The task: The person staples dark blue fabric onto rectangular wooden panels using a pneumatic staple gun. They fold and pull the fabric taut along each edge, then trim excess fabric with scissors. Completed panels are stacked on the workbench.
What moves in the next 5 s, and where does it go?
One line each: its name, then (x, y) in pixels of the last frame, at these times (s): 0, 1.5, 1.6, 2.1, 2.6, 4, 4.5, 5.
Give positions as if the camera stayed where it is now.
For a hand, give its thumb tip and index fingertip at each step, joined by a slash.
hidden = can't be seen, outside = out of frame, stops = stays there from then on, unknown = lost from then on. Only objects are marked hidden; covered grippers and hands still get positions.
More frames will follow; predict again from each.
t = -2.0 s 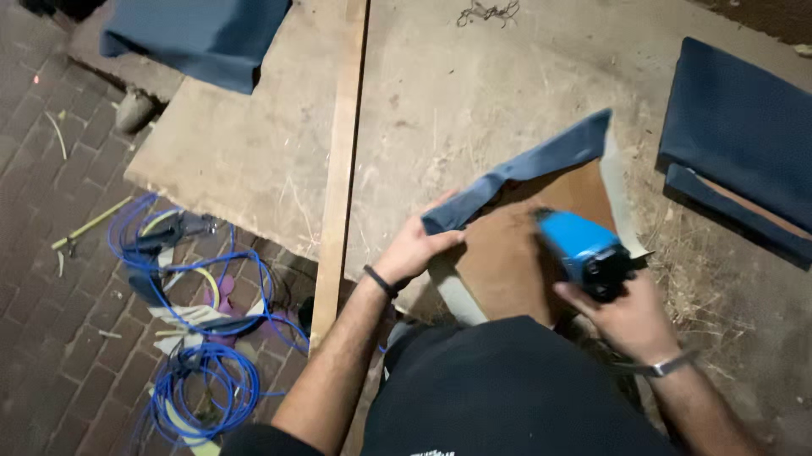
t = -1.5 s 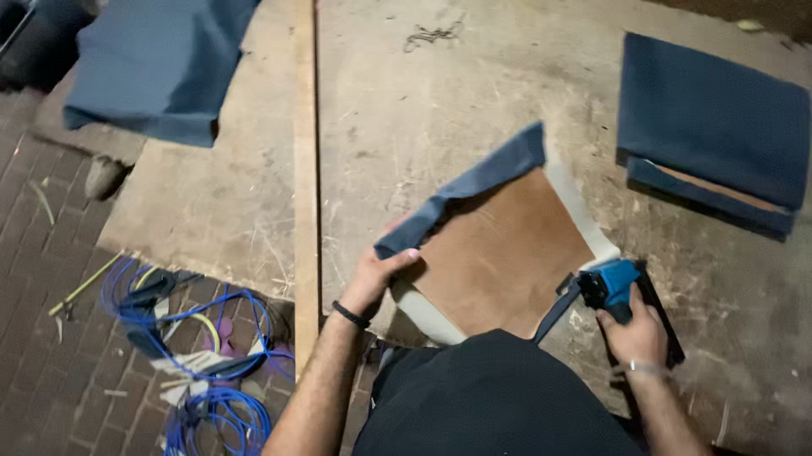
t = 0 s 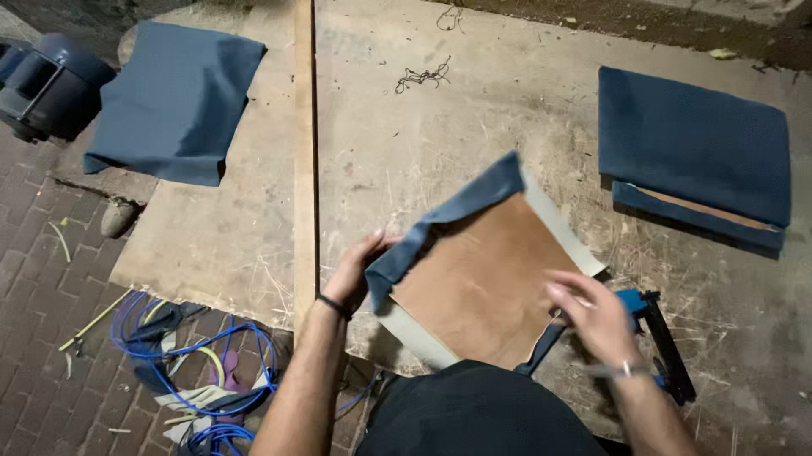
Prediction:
blue pneumatic staple gun: (647, 332) (630, 322) (645, 316) (553, 226) (532, 239) (510, 270) (543, 266) (600, 276)
wooden panel with dark blue fabric: (482, 276) (496, 268) (497, 269) (471, 275) (471, 279) (479, 255) (475, 268) (468, 266)
left hand: (377, 234)/(396, 247) (462, 239)/(477, 186) (461, 241)/(475, 191) (461, 243)/(473, 191) (459, 249)/(471, 189) (419, 206)/(463, 211) (417, 209)/(459, 214) (391, 248)/(390, 241)
right hand: (555, 295)/(552, 284) (613, 342)/(654, 311) (615, 328)/(646, 311) (533, 251)/(535, 241) (517, 270)/(521, 260) (494, 312)/(506, 283) (520, 303)/(533, 290) (576, 292)/(572, 280)

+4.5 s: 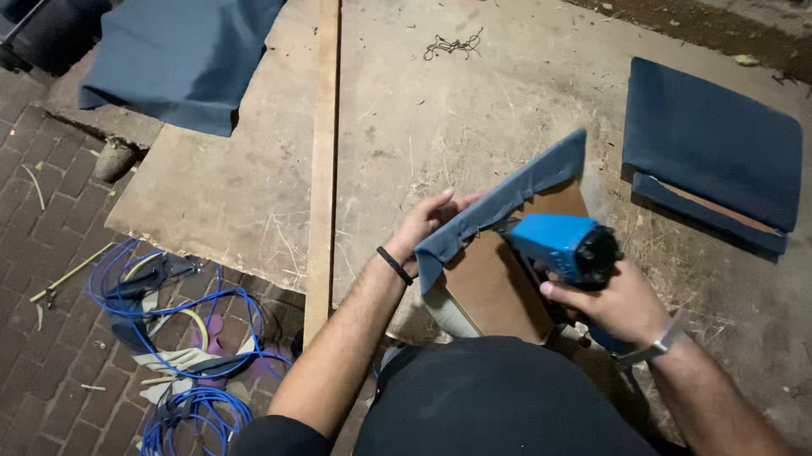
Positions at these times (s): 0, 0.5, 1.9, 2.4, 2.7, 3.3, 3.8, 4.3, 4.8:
blue pneumatic staple gun: (567, 257) (619, 271) (602, 290) (668, 342) (700, 351) (699, 361) stops
wooden panel with dark blue fabric: (501, 253) (483, 251) (482, 257) (510, 270) (534, 316) (552, 312) (551, 312) (585, 300) (578, 293)
large metal scissors: hidden hidden hidden outside outside outside outside outside (753, 245)
left hand: (448, 188)/(488, 197) (407, 226)/(405, 219) (408, 225)/(397, 225) (475, 213)/(455, 203) (547, 222)/(536, 217) (564, 230)/(555, 223) (556, 230)/(548, 225) (563, 243)/(552, 225) (559, 239)/(546, 224)
right hand: (545, 292)/(556, 280) (599, 285)/(593, 273) (591, 295)/(582, 284) (667, 364)/(697, 342) (696, 364)/(728, 334) outside outside (723, 393)/(711, 395) (640, 298)/(641, 326)

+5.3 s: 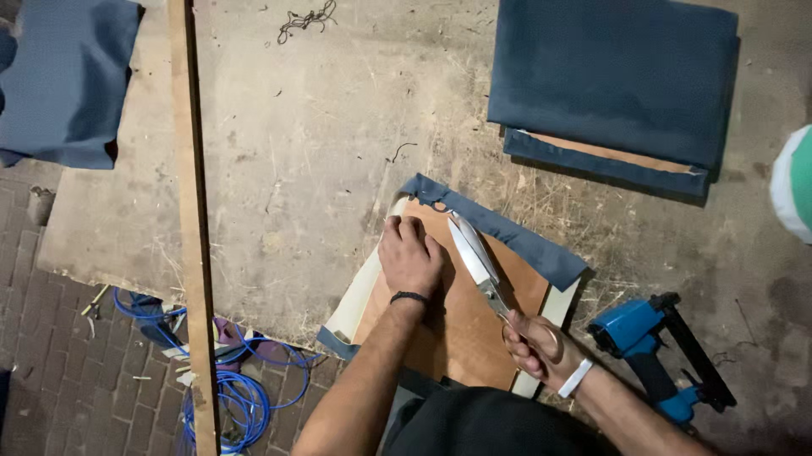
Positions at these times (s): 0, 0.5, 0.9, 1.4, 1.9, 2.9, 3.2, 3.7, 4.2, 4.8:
blue pneumatic staple gun: (652, 352) (652, 352) (652, 352) (652, 352) (652, 352) (652, 352) (652, 352) (652, 352) (652, 352) (673, 352)
wooden panel with dark blue fabric: (454, 291) (454, 292) (458, 293) (454, 298) (454, 302) (459, 294) (406, 272) (375, 300) (363, 294) (384, 295)
large metal scissors: (488, 281) (486, 277) (503, 281) (524, 240) (510, 221) (501, 201) (513, 215) (506, 236) stops
left hand: (429, 236)/(413, 221) (429, 239)/(415, 222) (428, 240)/(414, 223) (428, 239)/(415, 224) (428, 239)/(414, 225) (381, 233)/(375, 231) (356, 212)/(351, 211) (338, 139)/(378, 126) (356, 173)/(378, 155) (367, 186)/(375, 154)
right hand: (514, 304)/(519, 337) (488, 318)/(506, 332) (531, 311)/(555, 303) (559, 264)/(586, 252) (565, 229)/(577, 219) (515, 240)/(545, 233) (537, 248)/(537, 217) (352, 175)/(361, 142) (361, 206)/(359, 200) (622, 371)/(711, 352)

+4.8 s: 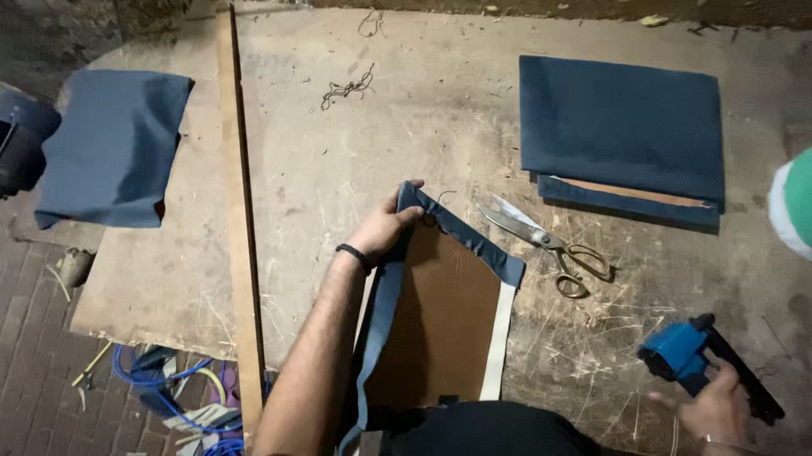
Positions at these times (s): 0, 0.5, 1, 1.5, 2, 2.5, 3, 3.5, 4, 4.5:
blue pneumatic staple gun: (698, 364) (517, 239) (474, 223) (495, 247) (557, 357) (419, 445) (419, 445) (419, 445) (536, 367) (425, 371)
wooden panel with dark blue fabric: (438, 317) (438, 319) (436, 321) (429, 317) (443, 283) (402, 310) (382, 296) (390, 272) (393, 286) (400, 284)
left hand: (421, 214)/(424, 187) (427, 215)/(411, 188) (428, 220)/(413, 191) (423, 265)/(412, 214) (370, 331)/(368, 316) (350, 307)/(355, 288) (307, 317)/(306, 291) (319, 323)/(312, 279) (335, 320)/(327, 268) (343, 318)/(333, 269)
right hand: (654, 389)/(731, 360) (507, 268)/(520, 255) (482, 252)/(491, 244) (492, 267)/(503, 262) (554, 362)/(566, 337) (322, 310)/(292, 303) (346, 309)/(350, 317) (332, 299)/(338, 312) (529, 369)/(571, 326) (459, 382)/(478, 363)

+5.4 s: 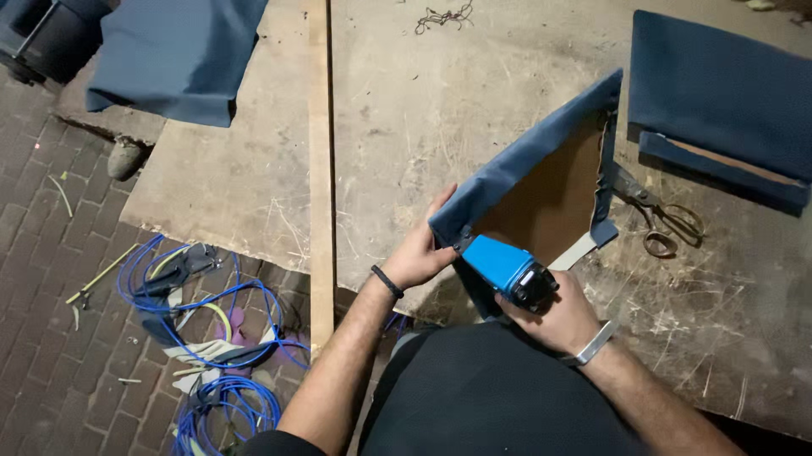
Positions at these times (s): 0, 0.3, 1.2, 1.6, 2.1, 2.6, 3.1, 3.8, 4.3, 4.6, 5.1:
blue pneumatic staple gun: (510, 272) (558, 258) (620, 217) (663, 164) (638, 172) (564, 256) (588, 187) (550, 244) (551, 246) (536, 251) (532, 263)
wooden panel with dark blue fabric: (535, 196) (525, 194) (527, 226) (526, 220) (517, 221) (532, 204) (506, 212) (529, 195) (514, 200) (525, 199) (525, 202)
left hand: (458, 253)/(452, 185) (456, 266)/(444, 200) (558, 161)/(559, 123) (535, 178)/(548, 124) (532, 188)/(551, 118) (497, 190)/(506, 160) (481, 217)/(498, 153) (446, 191)/(480, 176) (459, 239)/(470, 171) (464, 265)/(468, 177) (424, 187)/(466, 182)
right hand: (500, 301)/(515, 298) (534, 293)/(546, 267) (583, 252)/(582, 236) (620, 206)/(625, 197) (603, 214)/(607, 195) (544, 295)/(556, 287) (567, 232)/(582, 211) (528, 282)/(542, 265) (532, 279)/(547, 255) (525, 285)/(536, 268) (522, 297)/(538, 284)

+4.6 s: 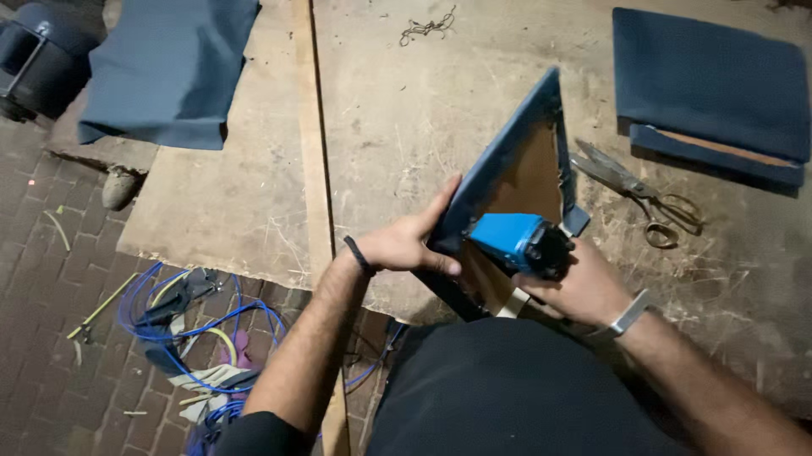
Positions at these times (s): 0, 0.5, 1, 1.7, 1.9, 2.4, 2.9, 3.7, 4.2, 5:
blue pneumatic staple gun: (523, 248) (521, 260) (663, 266) stops
wooden panel with dark blue fabric: (510, 196) (510, 199) (481, 231) (509, 210) (511, 198) (495, 191) (497, 195) (508, 204) (499, 212) (489, 238)
left hand: (453, 266)/(453, 177) (407, 190)/(452, 182) (403, 253)/(407, 241) (428, 251)/(405, 231) (503, 215)/(498, 197) (539, 177)/(530, 166) (537, 184)/(530, 173) (517, 213)/(510, 187) (517, 211)/(510, 196) (515, 232)/(501, 232)
right hand: (516, 282)/(527, 264) (514, 294)/(530, 280) (637, 286)/(672, 253) (582, 239)/(579, 233) (573, 216)/(579, 218) (564, 217)/(550, 189) (566, 207)/(559, 193) (565, 189)/(560, 210) (560, 196)/(549, 212) (529, 223)/(516, 227)

